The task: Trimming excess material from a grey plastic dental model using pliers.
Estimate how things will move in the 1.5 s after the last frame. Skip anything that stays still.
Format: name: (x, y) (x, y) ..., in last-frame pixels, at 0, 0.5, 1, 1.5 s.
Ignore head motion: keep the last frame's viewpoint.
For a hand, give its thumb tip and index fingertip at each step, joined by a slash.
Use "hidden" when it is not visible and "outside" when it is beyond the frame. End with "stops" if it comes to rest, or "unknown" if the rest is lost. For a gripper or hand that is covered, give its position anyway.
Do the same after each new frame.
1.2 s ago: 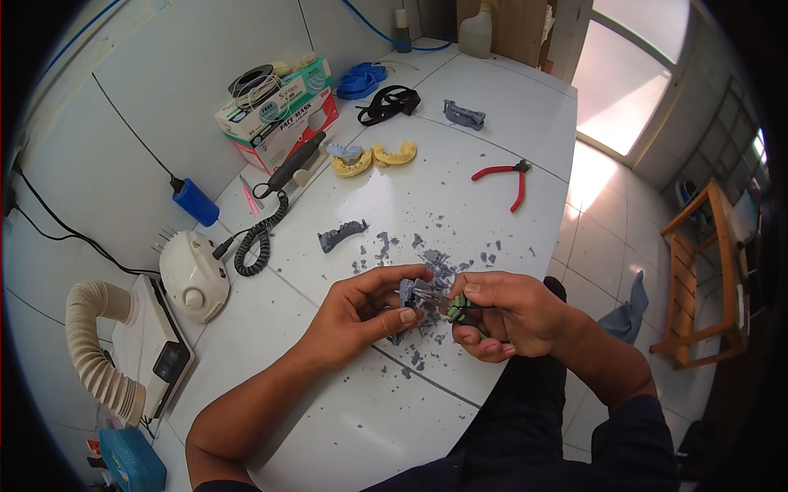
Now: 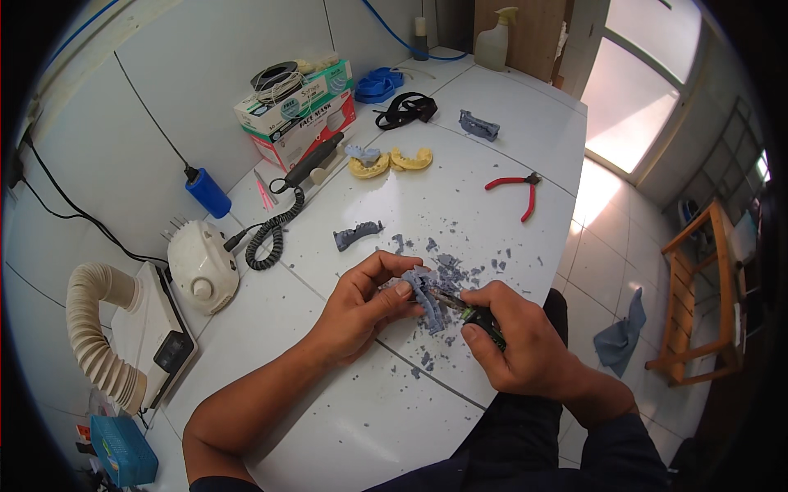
left hand: (409, 284)/(421, 261) (415, 295)/(424, 267) (418, 302)/(427, 272) (425, 308)/(421, 282)

